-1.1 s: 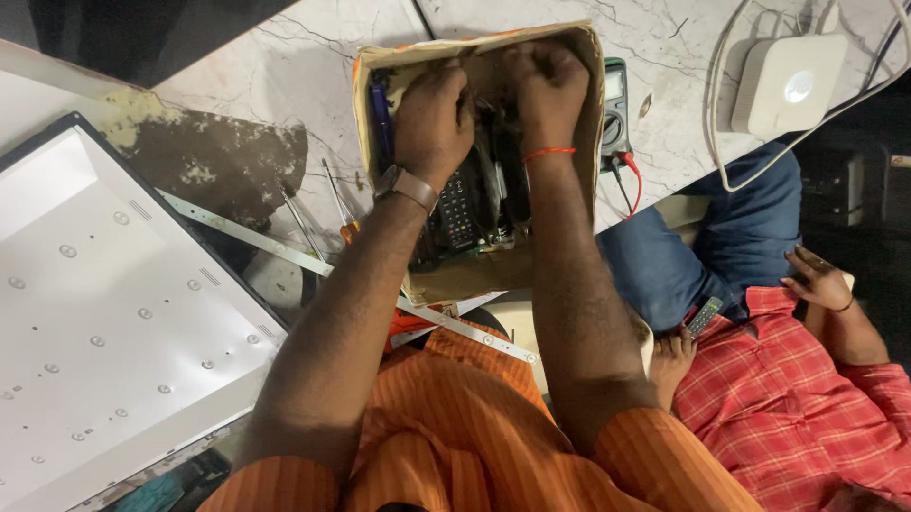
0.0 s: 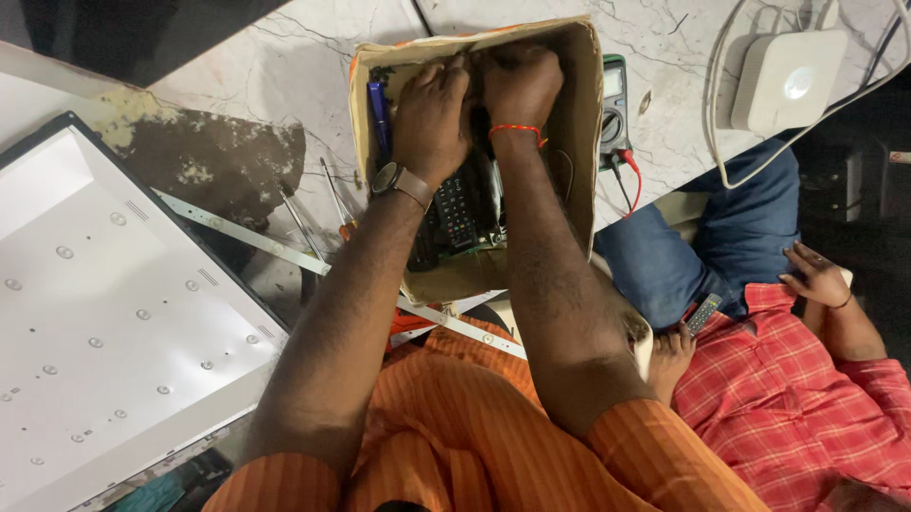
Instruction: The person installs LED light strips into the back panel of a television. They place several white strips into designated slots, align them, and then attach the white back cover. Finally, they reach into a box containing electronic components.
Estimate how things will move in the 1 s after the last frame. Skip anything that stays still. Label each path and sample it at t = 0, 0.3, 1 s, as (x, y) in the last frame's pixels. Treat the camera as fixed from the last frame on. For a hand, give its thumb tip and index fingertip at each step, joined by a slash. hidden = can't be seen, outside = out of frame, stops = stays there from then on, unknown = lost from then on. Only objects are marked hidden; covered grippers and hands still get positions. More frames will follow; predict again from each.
left hand: (453, 114)/(462, 73) (457, 103)/(459, 65) (457, 151)/(451, 152)
right hand: (482, 53)/(495, 49) (487, 51)/(497, 44) (575, 98)/(569, 100)

